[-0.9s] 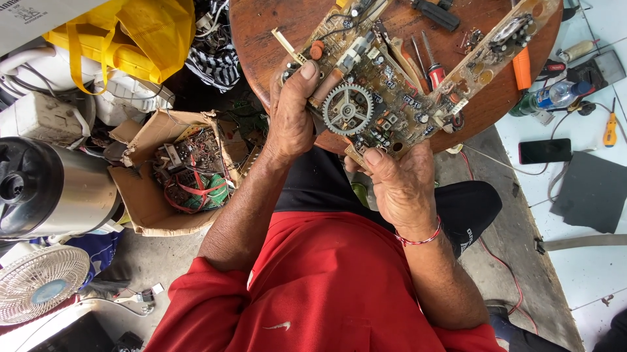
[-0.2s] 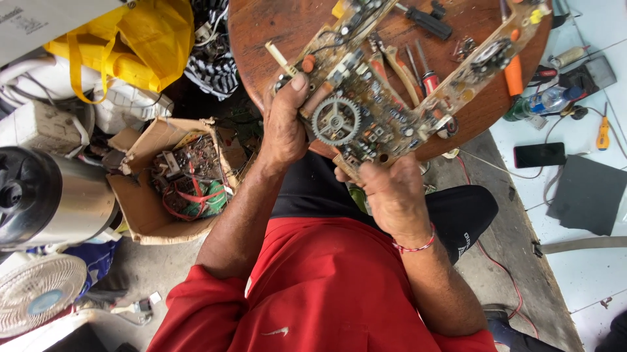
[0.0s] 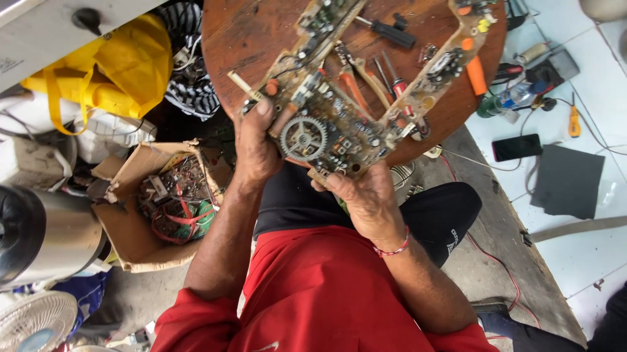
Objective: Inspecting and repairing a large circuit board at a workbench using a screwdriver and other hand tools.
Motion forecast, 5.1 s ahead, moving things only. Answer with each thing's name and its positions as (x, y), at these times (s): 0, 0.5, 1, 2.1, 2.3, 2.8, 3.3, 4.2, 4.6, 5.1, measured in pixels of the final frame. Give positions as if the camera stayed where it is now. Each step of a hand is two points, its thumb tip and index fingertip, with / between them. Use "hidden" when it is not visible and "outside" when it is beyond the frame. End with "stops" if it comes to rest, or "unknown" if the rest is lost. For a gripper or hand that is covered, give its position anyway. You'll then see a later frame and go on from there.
large circuit board with white gear wheel: (345, 115) (327, 125) (326, 155) (361, 157) (375, 171) (379, 182) (315, 173) (305, 173) (312, 170) (312, 179)
left hand: (269, 102)/(273, 86) (254, 112)/(265, 98) (281, 172)/(269, 161) (296, 239)/(311, 190) (307, 245)/(321, 199) (319, 249)/(328, 207) (254, 144)/(268, 147) (247, 124)/(263, 129) (238, 152)/(249, 140) (243, 189)/(234, 166)
right hand: (325, 174)/(323, 150) (327, 184)/(330, 162) (436, 140)/(430, 132) (425, 141)/(440, 121) (421, 140)/(438, 122) (444, 124)/(443, 126) (454, 138)/(456, 140) (416, 158)/(418, 145) (401, 146)/(411, 138) (398, 145)/(406, 144)

